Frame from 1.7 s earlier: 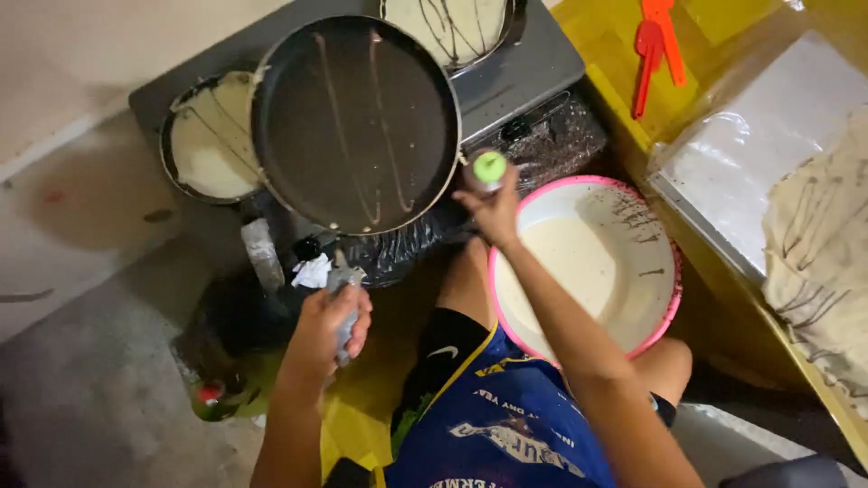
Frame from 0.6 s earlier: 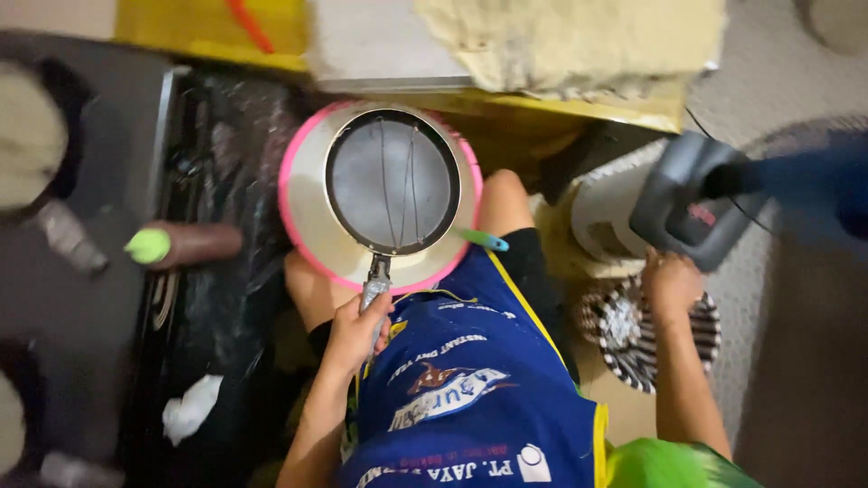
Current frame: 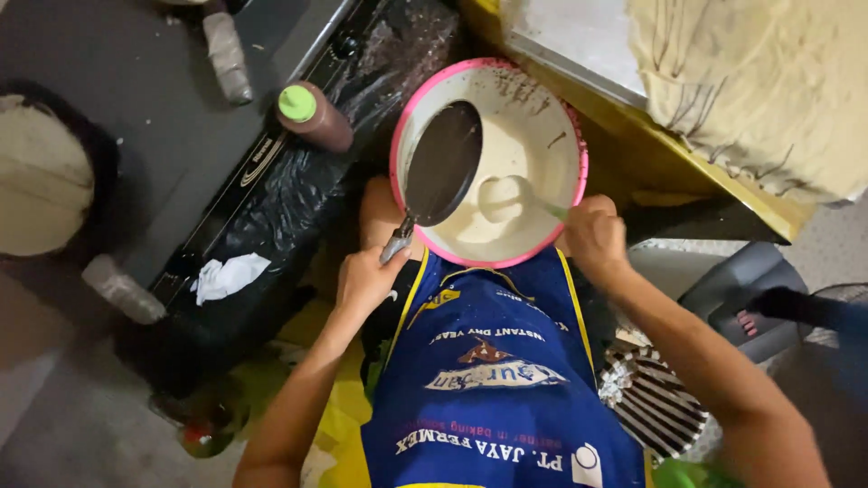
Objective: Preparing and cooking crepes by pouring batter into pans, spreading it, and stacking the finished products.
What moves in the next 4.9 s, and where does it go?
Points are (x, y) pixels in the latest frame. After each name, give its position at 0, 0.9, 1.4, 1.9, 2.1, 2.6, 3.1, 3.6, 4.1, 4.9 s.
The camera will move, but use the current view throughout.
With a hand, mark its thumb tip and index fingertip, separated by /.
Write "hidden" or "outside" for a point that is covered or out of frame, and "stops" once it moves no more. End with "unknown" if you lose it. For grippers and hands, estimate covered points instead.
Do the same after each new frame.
black frying pan with wrapped handle: (442, 163) (445, 138) (468, 120) (496, 179) (501, 181) (514, 168) (454, 158) (469, 167) (445, 160) outside
ladle with green handle: (537, 205) (532, 164) (532, 168) (560, 168) (548, 181) (570, 148) (581, 180) (530, 246) (536, 257) (536, 257)
left hand: (406, 252)/(384, 271) (414, 212)/(413, 237) (455, 238)/(462, 252) (461, 216)/(447, 241) (458, 235)/(441, 250) (465, 265)/(464, 280) (423, 240)/(406, 238) (413, 244)/(398, 248) (433, 252)/(432, 272) (199, 47)/(231, 76)
right hand: (583, 227)/(591, 213) (620, 225)/(615, 188) (635, 241)/(628, 200) (618, 238)/(625, 204) (598, 243)/(602, 215) (626, 224)/(626, 186) (620, 244)/(630, 227) (560, 263)/(557, 256) (191, 42)/(277, 59) (542, 71)/(538, 76)

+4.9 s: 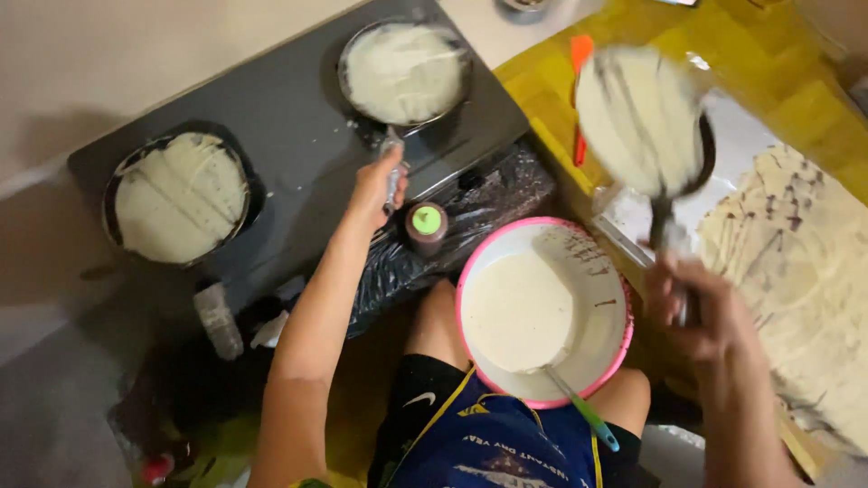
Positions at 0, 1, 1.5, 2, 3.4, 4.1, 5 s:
black frying pan with wrapped handle: (403, 73) (405, 99) stops
black frying pan with wrapped handle: (644, 122) (812, 274) (566, 170) (261, 232) (533, 272) (460, 255) (547, 297)
chocolate squeeze bottle with green cap: (427, 226) (427, 226) (427, 226) (408, 242) (644, 310) hidden (436, 244)
ladle with green handle: (570, 394) (570, 394) (570, 394) (570, 394) (570, 394) (552, 360) (626, 372)
left hand: (394, 148)/(402, 171) (488, 327)/(469, 316) (595, 386)/(577, 324) (353, 374)/(333, 378) (487, 373)/(483, 374) (447, 397)/(427, 384) (505, 337)/(481, 315)
right hand: (670, 269)/(665, 271) (805, 384)/(844, 369) (581, 318)/(549, 313) (385, 270)/(429, 220) (624, 317)/(659, 291) (548, 361)/(551, 350) (689, 437)/(694, 416)

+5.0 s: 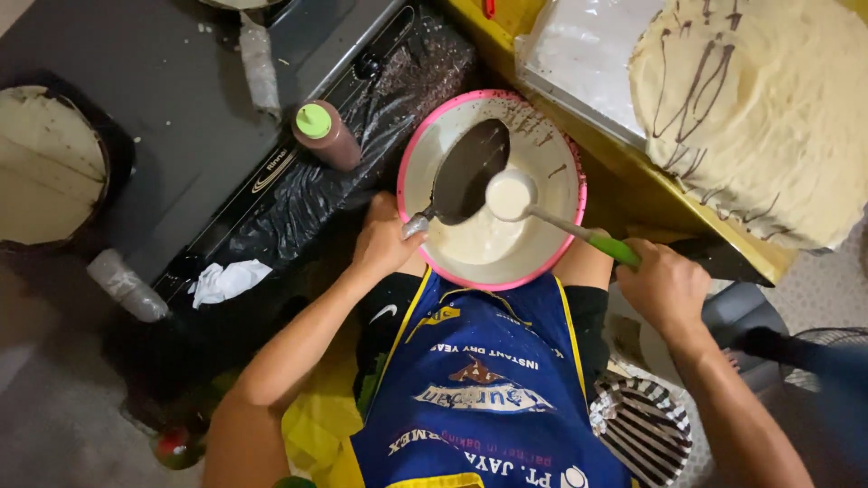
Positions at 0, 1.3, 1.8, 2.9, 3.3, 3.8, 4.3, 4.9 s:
black frying pan with wrapped handle: (471, 172) (519, 174) (523, 194) (543, 182) (489, 200) (477, 172) (456, 165) (188, 82)
black frying pan with wrapped handle: (41, 165) (41, 165) (41, 165) (41, 165) (41, 165) (41, 165) (41, 165) outside
ladle with green handle: (559, 222) (554, 188) (582, 191) (537, 200) (577, 195) (525, 258) hidden hidden
left hand: (433, 223)/(409, 210) (480, 233)/(468, 254) (466, 274)/(448, 278) (486, 274)/(472, 280) (450, 265)/(433, 269) (409, 243)/(388, 236) (368, 238)/(370, 231) (256, 231)/(258, 226)
right hand: (629, 266)/(631, 245) (616, 261)/(620, 228) (622, 271)/(636, 242) (594, 264)/(598, 233) (617, 262)/(628, 243) (555, 285)/(547, 272) (299, 255)/(312, 235) (51, 186)/(70, 183)

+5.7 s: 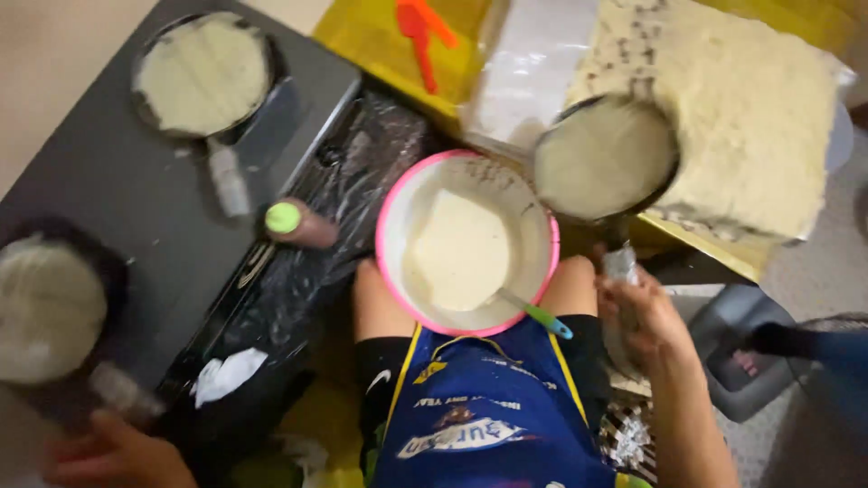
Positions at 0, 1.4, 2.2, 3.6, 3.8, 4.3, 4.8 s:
black frying pan with wrapped handle: (605, 159) (190, 234) (479, 240) (116, 297) (233, 236) (480, 202) (659, 386)
chocolate squeeze bottle with green cap: (301, 224) hidden (526, 249) (308, 210) stops
red spatula: (418, 45) (418, 45) (418, 45) (418, 45) (410, 23) (617, 164) (714, 440)
left hand: (95, 408)/(76, 437) (316, 344)/(309, 338) (452, 331)/(443, 342) (275, 398)/(282, 413) (312, 382)/(313, 375) (446, 302)/(439, 315) (590, 407)/(568, 408)
right hand: (608, 288)/(601, 278) (338, 264)/(351, 273) (527, 275)/(530, 227) (412, 145)/(406, 121) (413, 78)/(416, 46) (607, 216)/(610, 197) (690, 467)/(694, 454)

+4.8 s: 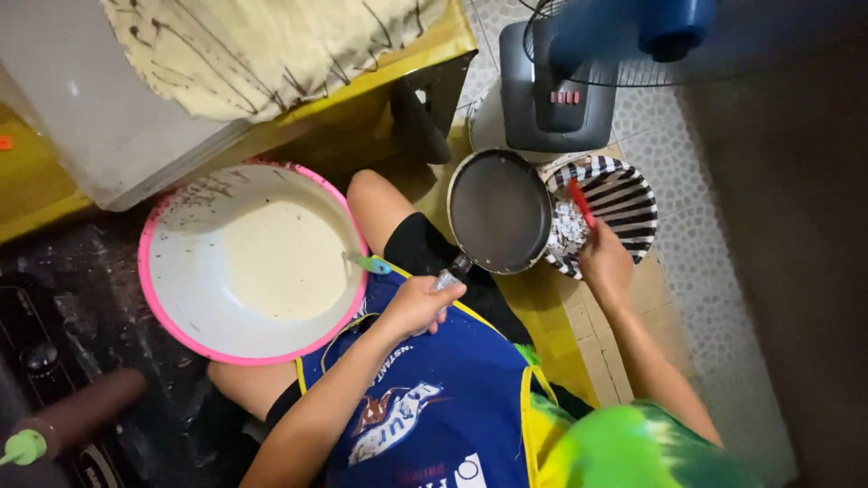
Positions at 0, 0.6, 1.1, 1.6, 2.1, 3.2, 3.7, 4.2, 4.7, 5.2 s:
black frying pan with wrapped handle: (500, 211) (177, 209) (161, 388) (171, 340) (194, 300) (171, 260) (218, 289) (217, 270) (212, 302) (192, 325)
ladle with green handle: (362, 262) (362, 262) (362, 262) (343, 237) (325, 216) (184, 295) (256, 239) (253, 208) (335, 207) (366, 254)
red spatula: (582, 205) (395, 150) (7, 154) hidden hidden (8, 157) stops
left hand: (457, 289)/(445, 304) (298, 342)/(304, 364) (298, 428)/(303, 430) (265, 385)/(276, 401) (260, 356)/(249, 363) (300, 311)/(309, 319) (268, 319)/(283, 338) (298, 341)/(305, 354) (279, 358)/(276, 368) (254, 373)/(259, 378)
right hand: (590, 237)/(590, 220) (419, 200)/(414, 173) (61, 164)/outside (375, 201)/(379, 207) (396, 187)/(382, 167) (291, 264)/(253, 257) (342, 234)/(317, 211) (357, 219)/(324, 197) (397, 210)/(389, 194) (402, 247)/(399, 234)

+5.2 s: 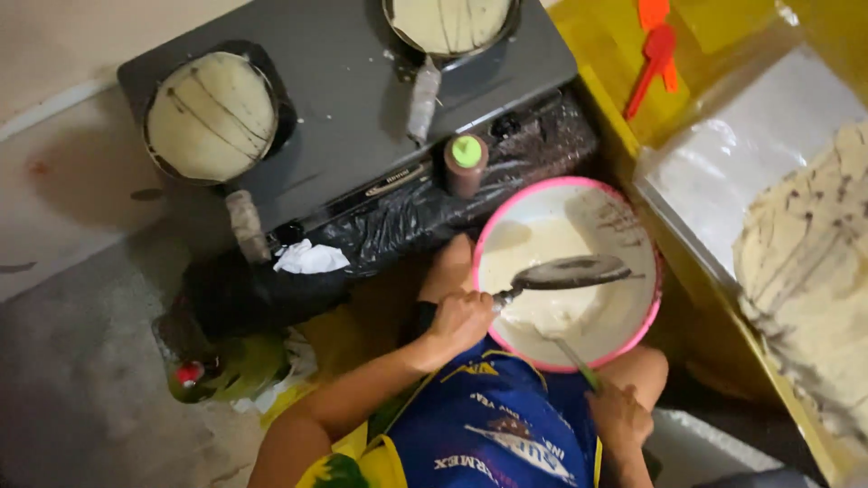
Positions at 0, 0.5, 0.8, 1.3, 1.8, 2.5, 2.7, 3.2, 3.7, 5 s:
black frying pan with wrapped handle: (450, 18) (450, 18) outside (693, 86) outside outside (622, 141) (296, 160) (607, 290) (253, 146)
black frying pan with wrapped handle: (570, 272) (580, 247) (583, 177) outside (446, 11) stops
chocolate squeeze bottle with green cap: (465, 163) (465, 163) (465, 163) (465, 163) (465, 163) (465, 163) (465, 163) (468, 171) (650, 341) (410, 201)
left hand: (489, 305)/(482, 308) (516, 328)/(502, 338) (510, 273)/(491, 289) (431, 90)/(435, 114) (365, 129)/(360, 138) (594, 315)/(585, 277) (629, 353)/(614, 301) (357, 317)/(336, 317) (541, 360)/(516, 369) (355, 331)/(355, 323)
right hand: (601, 397)/(604, 386) (408, 95)/(464, 115) (441, 59)/(455, 77) (708, 262)/(681, 244) (780, 424)/(793, 405) (748, 334)/(749, 343) (628, 297)/(591, 301) (444, 188)/(482, 154) (638, 360)/(673, 331) (417, 242)/(454, 188)

